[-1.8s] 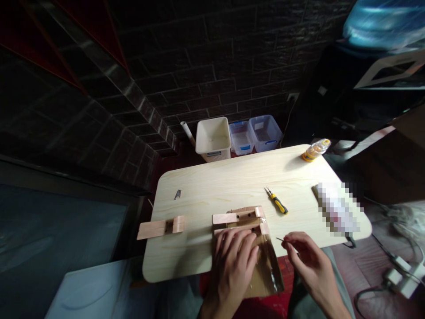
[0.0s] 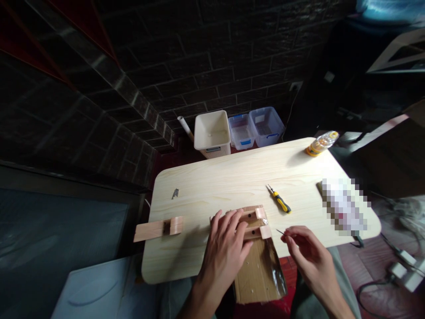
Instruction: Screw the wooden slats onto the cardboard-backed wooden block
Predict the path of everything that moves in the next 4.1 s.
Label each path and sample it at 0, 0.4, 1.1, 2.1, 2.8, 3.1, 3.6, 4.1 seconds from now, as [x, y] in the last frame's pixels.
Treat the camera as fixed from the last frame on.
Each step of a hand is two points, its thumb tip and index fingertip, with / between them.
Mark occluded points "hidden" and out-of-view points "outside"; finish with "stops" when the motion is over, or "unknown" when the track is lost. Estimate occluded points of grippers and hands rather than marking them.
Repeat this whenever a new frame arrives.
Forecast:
yellow and black screwdriver: [280, 199] [280, 199] [280, 199] [280, 199] [288, 223] [286, 229] [292, 233] [290, 236]
small dark screw: [280, 232] [281, 249] [260, 299] hidden hidden hidden hidden hidden
left hand: [250, 240]/[251, 229] [253, 262]/[260, 255] [249, 304]/[259, 292] [241, 236]/[245, 234] [239, 243]/[241, 245] [240, 244]/[244, 248] [246, 243]/[250, 248] [255, 239]/[259, 243]
right hand: [289, 241]/[288, 236] [293, 259]/[291, 250] outside/[274, 306] [289, 213]/[289, 201] [293, 229]/[287, 230] [283, 240]/[279, 231] [287, 243]/[281, 233] [282, 246]/[278, 235]

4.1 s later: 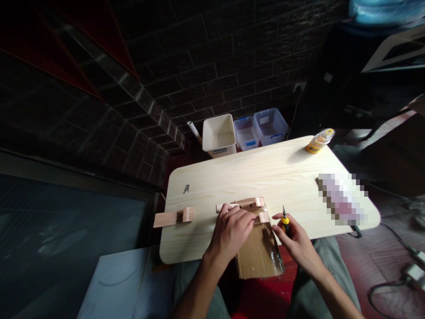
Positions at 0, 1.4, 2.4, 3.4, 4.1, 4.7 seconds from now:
hooked wooden slat: [249, 219] [250, 219] [252, 218] [248, 218] [251, 218] [242, 224]
yellow and black screwdriver: [286, 222] [287, 223] [287, 223] [276, 218] [277, 218] [288, 209]
left hand: [252, 220]/[255, 223] [251, 221]/[254, 226] [252, 220]/[251, 225] [252, 221]/[253, 226] [251, 221]/[250, 225] [223, 249]/[225, 245]
right hand: [276, 227]/[274, 220] [278, 227]/[276, 222] [277, 226]/[275, 221] [267, 224]/[264, 212] [266, 225]/[266, 212] [286, 219]/[282, 210]

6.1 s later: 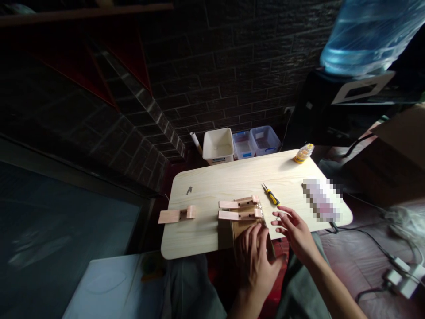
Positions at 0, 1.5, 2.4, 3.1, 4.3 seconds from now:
cardboard-covered block: [250, 230] [236, 220] stops
hooked wooden slat: [240, 215] [245, 212] [245, 212] [245, 212] [230, 204]
hooked wooden slat: [238, 204] [259, 211] stops
left hand: [278, 247]/[270, 229] [247, 234]/[249, 233] [247, 234]/[251, 231] [225, 238]/[222, 223] [235, 226]/[238, 222]
right hand: [281, 216]/[277, 210] [271, 218]/[265, 215] [270, 218]/[264, 215] [283, 230]/[278, 223] [281, 220]/[277, 217]

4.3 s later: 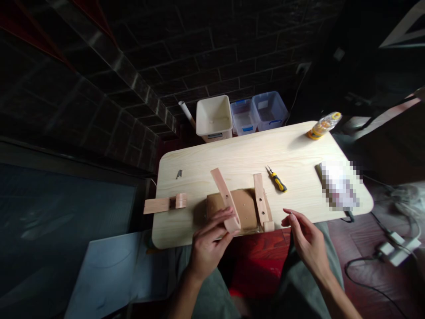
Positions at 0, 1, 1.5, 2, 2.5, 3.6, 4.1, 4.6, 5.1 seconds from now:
hooked wooden slat: [226, 200] [244, 206] [244, 207] [245, 206] stops
hooked wooden slat: [262, 203] [261, 202] [261, 202] [260, 201] [259, 199] [253, 197] stops
small dark screw: hidden hidden hidden hidden hidden [284, 199] [283, 195] [279, 199] [263, 198]
left hand: [232, 230]/[236, 225] [243, 231]/[249, 229] [241, 233]/[248, 228] [241, 231]/[249, 227] [242, 229]/[249, 225] stops
right hand: [292, 219]/[285, 212] [279, 209]/[274, 205] [275, 209]/[272, 206] [275, 210]/[271, 206] [276, 212]/[270, 206] [282, 207]/[288, 203] [287, 204]/[287, 199] [284, 209]/[283, 204] [268, 211]/[266, 204]

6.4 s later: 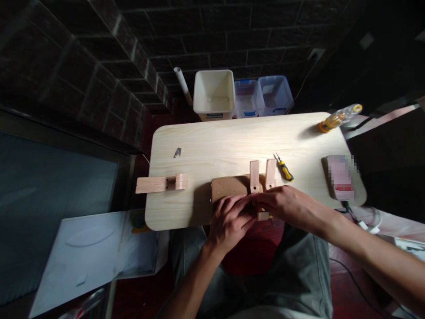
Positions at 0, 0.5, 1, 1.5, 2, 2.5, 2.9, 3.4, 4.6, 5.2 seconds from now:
right hand: [264, 205]/[255, 210] [265, 204]/[250, 204] [259, 202]/[253, 204] [263, 206]/[251, 208] [262, 197]/[257, 201] [262, 196]/[260, 203] [260, 196]/[262, 205] [259, 198]/[259, 204] [257, 204]/[262, 206] [281, 199]/[278, 196]

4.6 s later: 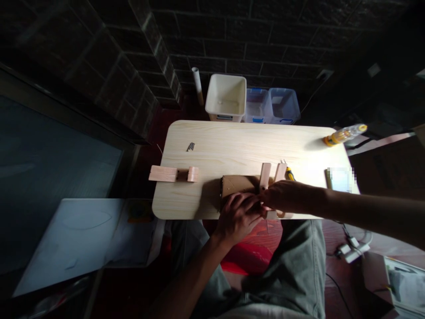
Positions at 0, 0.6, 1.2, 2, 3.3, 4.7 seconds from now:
hooked wooden slat: [264, 188] [266, 190] [271, 192] [273, 196] [271, 193] [269, 194]
yellow and black screwdriver: [289, 173] [289, 173] [289, 173] [285, 178] [277, 178] [287, 212]
left hand: [262, 216]/[266, 212] [264, 217]/[269, 214] [267, 223]/[268, 223] [260, 220]/[269, 224] [273, 208]/[273, 206] [267, 212]/[269, 210]
right hand: [266, 202]/[271, 204] [293, 198]/[288, 196] [292, 180]/[297, 181] [278, 196]/[294, 192] [272, 198]/[283, 191] [297, 221]/[295, 216]

